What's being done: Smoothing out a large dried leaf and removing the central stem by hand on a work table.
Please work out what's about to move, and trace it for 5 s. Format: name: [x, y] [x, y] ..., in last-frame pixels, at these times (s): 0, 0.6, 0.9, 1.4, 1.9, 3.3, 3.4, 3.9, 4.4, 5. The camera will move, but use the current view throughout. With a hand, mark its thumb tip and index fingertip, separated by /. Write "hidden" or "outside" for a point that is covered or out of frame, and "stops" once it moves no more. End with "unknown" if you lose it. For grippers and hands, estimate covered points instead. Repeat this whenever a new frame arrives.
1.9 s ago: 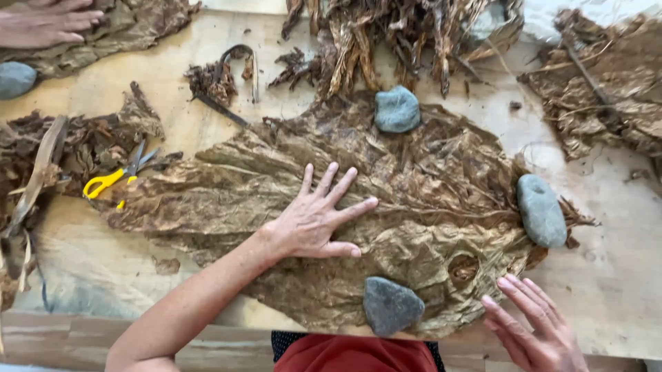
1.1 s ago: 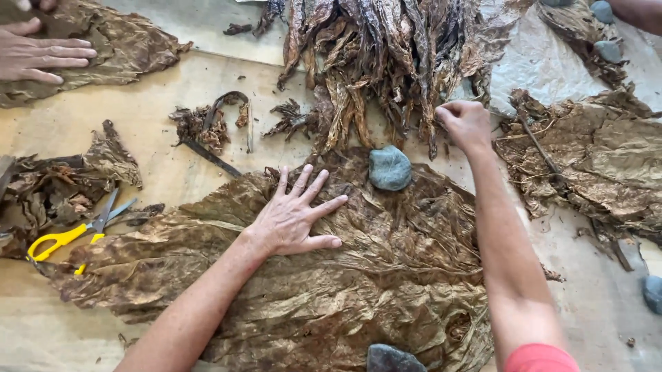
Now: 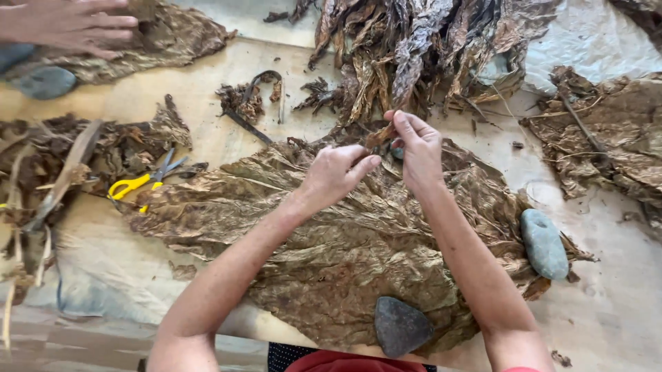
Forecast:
large dried tobacco leaf: [408, 64] [415, 54] [431, 54] [422, 71] outside [432, 173] [434, 170] [434, 182] [425, 173] [421, 165]
left hand: [375, 163]/[372, 163] [355, 172]/[353, 168] [224, 129]/[199, 93] [362, 125]/[396, 88] outside [516, 147]/[507, 156] [518, 148]/[507, 156] [522, 208]/[518, 167] [475, 156]/[474, 153] [482, 133]/[479, 130]
right hand: [395, 115]/[388, 116] [412, 115]/[401, 120] [411, 147]/[401, 153] [362, 193]/[362, 203] [416, 180]/[414, 174] [493, 189]/[501, 175] [489, 188]/[498, 176] [495, 179]/[506, 175] [494, 186]/[512, 173] [493, 185]/[498, 168]

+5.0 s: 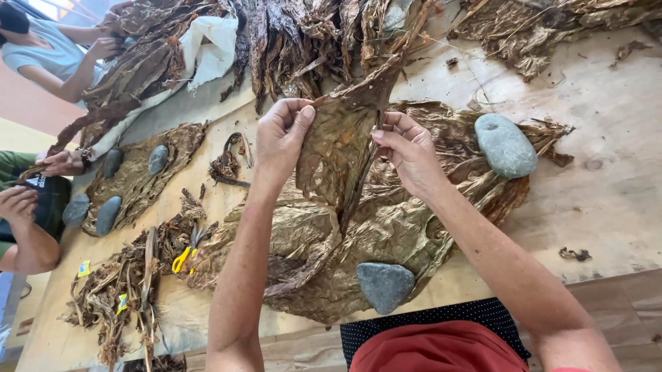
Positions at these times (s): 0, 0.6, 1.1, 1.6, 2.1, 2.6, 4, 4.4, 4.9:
large dried tobacco leaf: [341, 145] [372, 163] [350, 130] [328, 123] [308, 123] [325, 133] [282, 195] [293, 189] [290, 215]
left hand: [309, 110]/[312, 107] [378, 151]/[374, 120] [287, 91]/[295, 95] [265, 68]/[272, 73] [232, 64]/[236, 76] [203, 89]/[223, 112] [225, 180]/[228, 175] [268, 172]/[264, 165] [256, 164]/[259, 156]
right hand: [375, 134]/[377, 116] [414, 107]/[421, 95] [421, 104]/[415, 108] [377, 137]/[372, 112] [342, 171]/[343, 149] [349, 166]/[350, 147] [314, 205]/[305, 193] [309, 213]/[316, 219] [318, 224]/[324, 222]

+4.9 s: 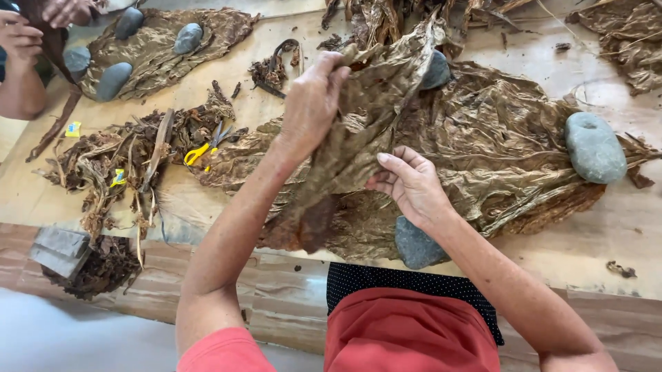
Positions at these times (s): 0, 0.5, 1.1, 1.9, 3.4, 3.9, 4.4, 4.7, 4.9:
large dried tobacco leaf: [352, 139] [345, 161] [347, 168] [353, 168] [335, 182] [323, 170] [324, 186] [318, 188] [322, 184]
left hand: [342, 68]/[343, 63] [302, 80]/[293, 81] [276, 86]/[274, 92] [283, 83]/[286, 88] [245, 134]/[245, 133] [197, 206]/[209, 225] [243, 251]/[246, 265] [221, 237]/[228, 242] [206, 266]/[228, 248]
right hand: [381, 158]/[389, 158] [415, 192]/[427, 190] [440, 217]/[445, 213] [445, 169]/[448, 171] [450, 197]/[450, 173] [391, 331]/[387, 328] [324, 281]/[316, 292] [333, 294]/[327, 314] [329, 298]/[312, 311]

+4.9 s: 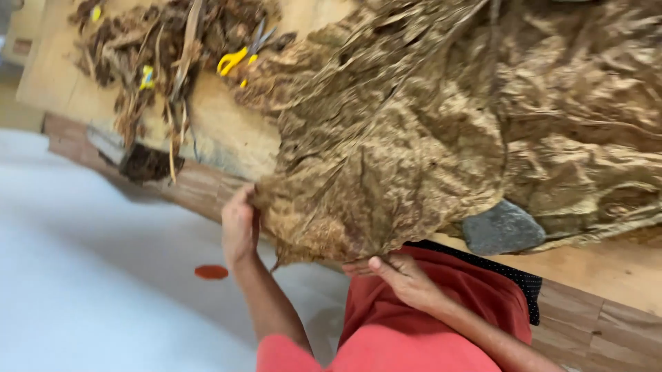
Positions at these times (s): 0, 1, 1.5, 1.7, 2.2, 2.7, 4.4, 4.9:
large dried tobacco leaf: [388, 129] [378, 135] [371, 123] [354, 102] [459, 51] [492, 135] [609, 131] [577, 142]
left hand: [241, 207]/[265, 185] [215, 196]/[215, 189] [170, 190]/[171, 177] [133, 170]/[139, 145] outside/[178, 2] [628, 42]/[639, 29] outside outside
right hand: [371, 262]/[349, 269] [385, 304]/[367, 271] [489, 21]/[523, 34] outside outside outside outside outside

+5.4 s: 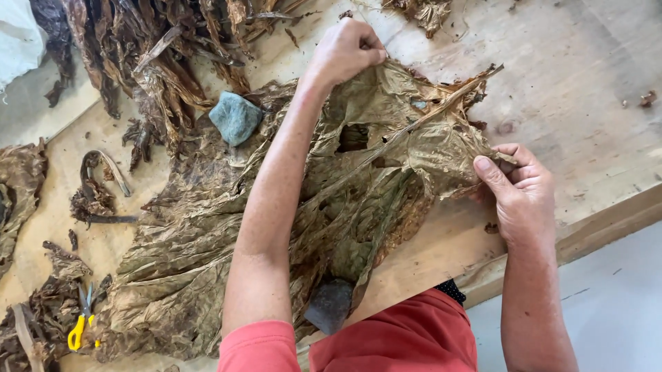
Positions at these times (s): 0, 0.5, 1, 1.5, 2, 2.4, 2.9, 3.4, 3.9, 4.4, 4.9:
large dried tobacco leaf: [305, 212] [309, 211] [306, 227] [297, 237] [295, 237] [258, 234] [242, 251] [271, 237] [276, 236] [282, 233] [257, 246]
oblong pale grey stone: hidden hidden hidden hidden [478, 158] [527, 128] [423, 124] stops
left hand: [382, 57]/[382, 57] [412, 101]/[388, 67] [407, 177]/[386, 81] [403, 179]/[384, 86] [405, 177]/[391, 87] [412, 183]/[389, 84] [412, 185]/[381, 84] [335, 87]/[309, 91] [331, 59]/[311, 59] [334, 61]/[296, 58] [252, 69]/[243, 78]
right hand: [479, 160]/[488, 155] [479, 155]/[484, 146] [474, 159]/[469, 152] [425, 163]/[450, 125] [457, 193]/[489, 139] [496, 179]/[559, 130] [407, 173]/[456, 116] [349, 220]/[337, 209] [378, 242]/[364, 243] [394, 247]/[377, 243] [377, 255]/[362, 241]

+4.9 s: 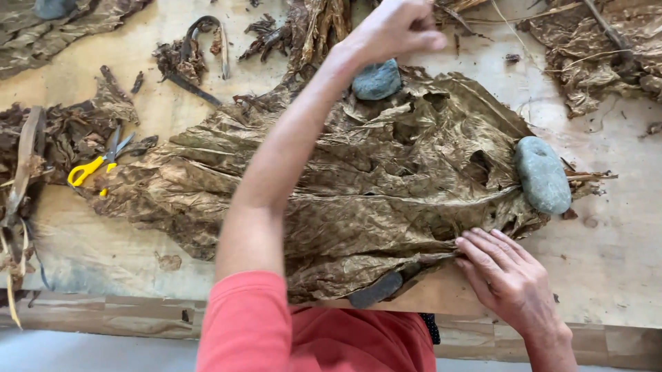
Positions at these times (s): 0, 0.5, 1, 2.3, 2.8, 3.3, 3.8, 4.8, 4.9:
large dried tobacco leaf: [331, 194] [328, 195] [327, 194] [313, 184] [325, 181] [327, 169] [333, 166] [321, 175] [317, 176]
left hand: [436, 46]/[423, 48] [395, 114]/[386, 112] [398, 80]/[385, 76] [351, 66]/[335, 57] [360, 58]/[340, 44] [360, 52]/[333, 45] [309, 94]/[293, 87] [289, 59]/[267, 67] [263, 71]/[247, 84]
right hand: [459, 261]/[458, 242] [404, 257]/[384, 246] [409, 303]/[399, 292] [376, 309]/[361, 296] outside/[369, 321] [360, 301]/[362, 286] [333, 289]/[311, 279] [345, 329]/[329, 302] [354, 318]/[333, 291]

